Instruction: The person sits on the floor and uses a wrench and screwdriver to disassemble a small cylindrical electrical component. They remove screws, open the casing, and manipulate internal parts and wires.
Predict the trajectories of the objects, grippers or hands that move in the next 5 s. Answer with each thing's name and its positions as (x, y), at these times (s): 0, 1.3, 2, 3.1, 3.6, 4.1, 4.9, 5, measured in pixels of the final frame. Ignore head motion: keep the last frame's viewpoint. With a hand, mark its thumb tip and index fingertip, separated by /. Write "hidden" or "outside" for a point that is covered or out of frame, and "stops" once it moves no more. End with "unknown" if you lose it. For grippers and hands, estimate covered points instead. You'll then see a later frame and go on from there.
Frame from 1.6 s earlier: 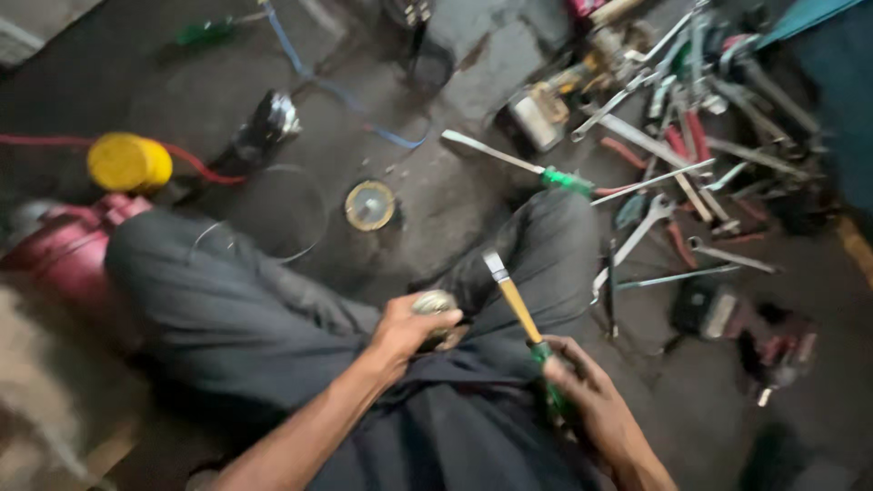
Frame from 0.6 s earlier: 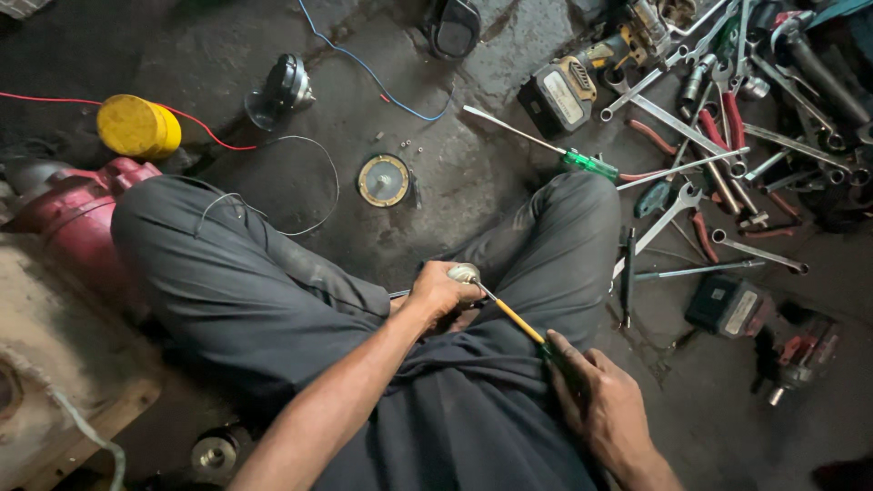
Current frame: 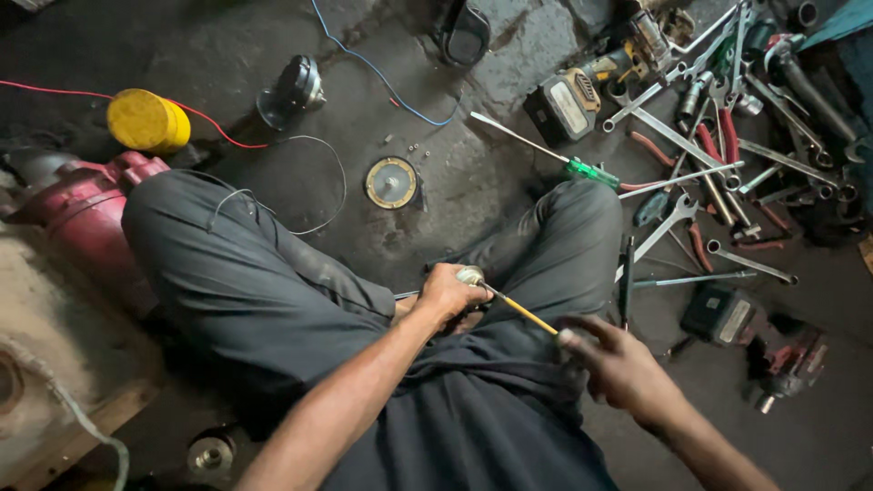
yellow-shaft screwdriver with green handle: (546, 327) (548, 314) (548, 323) (543, 309) (544, 301) (551, 296) (540, 303) (540, 302)
left hand: (488, 295)/(481, 291) (490, 287)/(479, 279) (493, 290)/(475, 275) (492, 284)/(475, 270) (492, 282)/(475, 270) (491, 281)/(473, 265) stops
right hand: (564, 338)/(574, 326) (574, 350)/(572, 309) (578, 396)/(552, 329) (573, 342)/(567, 298) (582, 346)/(551, 301) (572, 307)/(568, 294) (569, 344)/(546, 300) (569, 321)/(564, 284)

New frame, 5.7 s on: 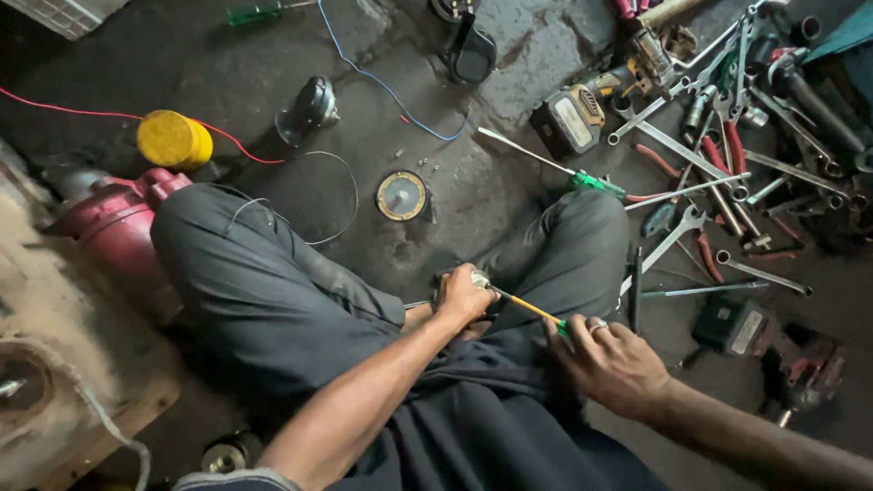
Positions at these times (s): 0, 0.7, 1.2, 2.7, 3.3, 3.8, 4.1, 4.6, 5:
round metal horn housing: (477, 286) (480, 285) hidden (227, 315) (219, 328) (193, 325) (216, 334) (291, 371) (360, 392)
yellow-shaft screwdriver with green handle: (548, 318) (555, 307) (623, 156) stops
thin grey wire on red lead: (356, 199) (356, 199) (356, 199) (356, 199) (356, 199) (356, 199) (332, 140) (322, 168) (419, 196)
left hand: (496, 292)/(481, 282) (498, 290)/(479, 276) (469, 227)/(470, 203) (211, 305)/(228, 288) (202, 324)/(225, 304) (188, 323)/(187, 299) (211, 332)/(200, 305) (296, 373)/(269, 337) (371, 405)/(340, 361)
right hand: (580, 366)/(552, 321) (586, 323)/(570, 313) (561, 173)/(558, 163) (264, 227)/(259, 226) (252, 142)/(237, 128) (229, 160)/(220, 154) (250, 182)/(241, 171) (316, 211)/(303, 207) (389, 329)/(356, 319)

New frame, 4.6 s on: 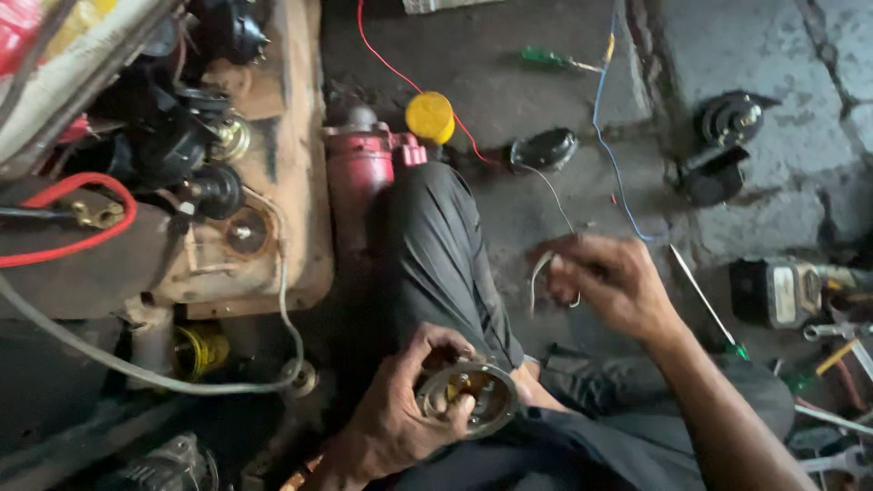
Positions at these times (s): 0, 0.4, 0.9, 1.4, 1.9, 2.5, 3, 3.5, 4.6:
round metal horn housing: (468, 398) (510, 459) (511, 465) (522, 460) (505, 438) (525, 393) (541, 358) (545, 393) (547, 413)
thin grey wire on red lead: (567, 225) (680, 330) (701, 345) (695, 339) (667, 384) (719, 345) (790, 291) (614, 313) (614, 325)
blue wire with yellow tape: (604, 147) (604, 147) (604, 147) (604, 147) (604, 147) (623, 131) (649, 151) (620, 167) (638, 174)
left hand: (471, 403)/(465, 354) (513, 479)/(507, 416) (509, 478)/(501, 397) (524, 470)/(522, 416) (504, 439)/(504, 398) unknown
right hand: (556, 265)/(541, 253) (587, 429)/(570, 402) (581, 460)/(592, 455) (588, 464)/(603, 465) (714, 313)/(686, 299) (720, 203)/(773, 200) (710, 249)/(710, 238) (624, 359)/(629, 347) (632, 377)/(614, 355)

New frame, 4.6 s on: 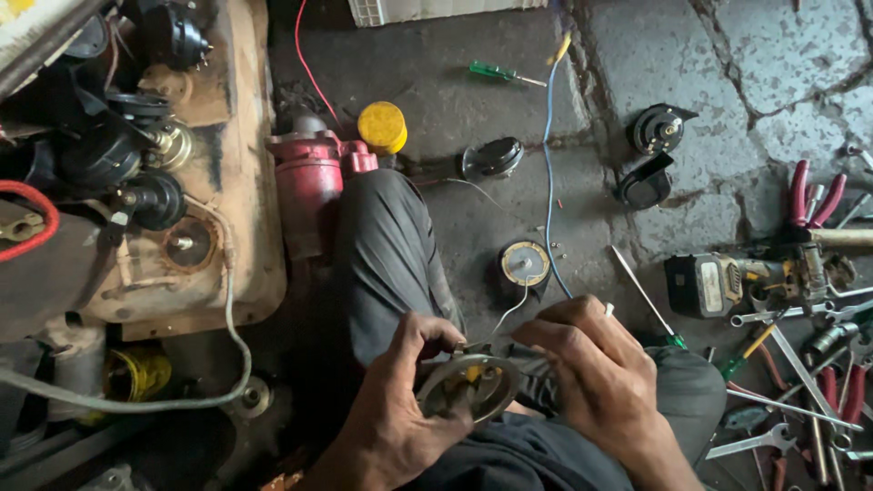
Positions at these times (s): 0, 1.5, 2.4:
left hand: (475, 404)/(458, 342) (467, 407)/(456, 353) (462, 402)/(457, 360)
right hand: (543, 349)/(524, 329) (530, 355)/(514, 344) (533, 354)/(520, 346)

